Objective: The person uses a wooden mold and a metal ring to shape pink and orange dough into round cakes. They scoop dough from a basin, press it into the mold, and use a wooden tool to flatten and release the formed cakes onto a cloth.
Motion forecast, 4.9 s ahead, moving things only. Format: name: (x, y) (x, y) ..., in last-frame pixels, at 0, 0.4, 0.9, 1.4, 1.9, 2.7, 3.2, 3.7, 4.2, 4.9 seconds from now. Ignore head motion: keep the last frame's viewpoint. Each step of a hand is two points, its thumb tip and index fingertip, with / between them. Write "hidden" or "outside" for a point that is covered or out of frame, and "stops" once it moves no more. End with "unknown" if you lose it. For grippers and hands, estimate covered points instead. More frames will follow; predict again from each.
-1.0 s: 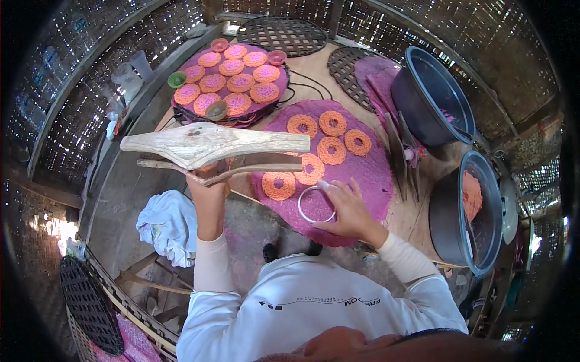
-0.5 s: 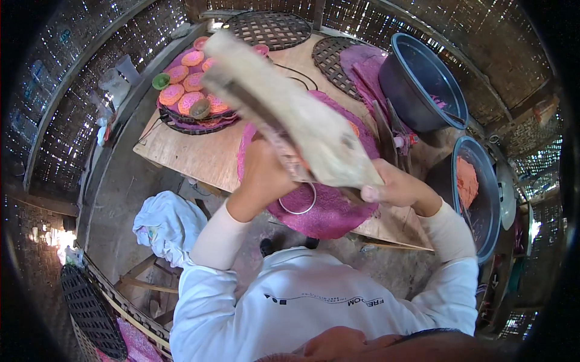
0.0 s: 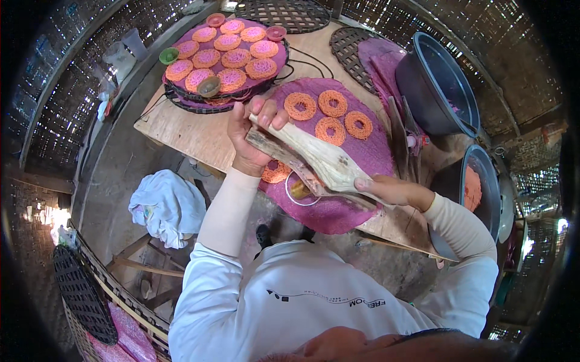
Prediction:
pale wooden press plunger: (331, 166) (323, 173) (317, 165) (341, 170) (264, 129) (260, 144) (408, 192) (506, 254) (508, 173) (492, 160)
wooden press mold with barrel and handles: (308, 177) (303, 185) (291, 177) (279, 169) (266, 160) (325, 163) (371, 166) (408, 210) (484, 170) (474, 169)
thin white shaping ring: (304, 188) (304, 188) (304, 188) (304, 188) (305, 186) (336, 167) stops
dark wooden dough spatula: (470, 231) (470, 231) (470, 231) (470, 231) (470, 231) (470, 231) (470, 231) (470, 222) (470, 214) (498, 187)
left hand: (229, 103)/(250, 113) (235, 116)/(246, 133) (230, 109)/(234, 131) (255, 124)/(275, 113) (288, 153)/(269, 128) (282, 155)/(263, 130) (380, 197)/(392, 177) (406, 232)/(421, 211) (495, 169)/(498, 150) (483, 167)/(488, 153)
right hand: (353, 183)/(357, 204) (346, 188)/(362, 207) (337, 184)/(359, 189) (362, 189)/(375, 197) (305, 204)/(319, 168) (372, 161)/(384, 131) (436, 120)/(437, 98) (533, 246)/(537, 243) (457, 218)/(460, 215) (471, 179)/(473, 178)

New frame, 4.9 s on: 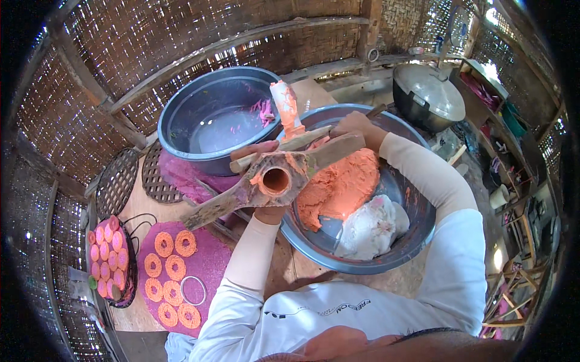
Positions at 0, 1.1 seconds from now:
wooden press mold with barrel and handles: (275, 180) (251, 191)
dark wooden dough spatula: (370, 116) (350, 163)
left hand: (291, 156)/(274, 141) (268, 160)/(234, 152)
right hand: (340, 143)/(342, 138) (321, 187)/(323, 183)

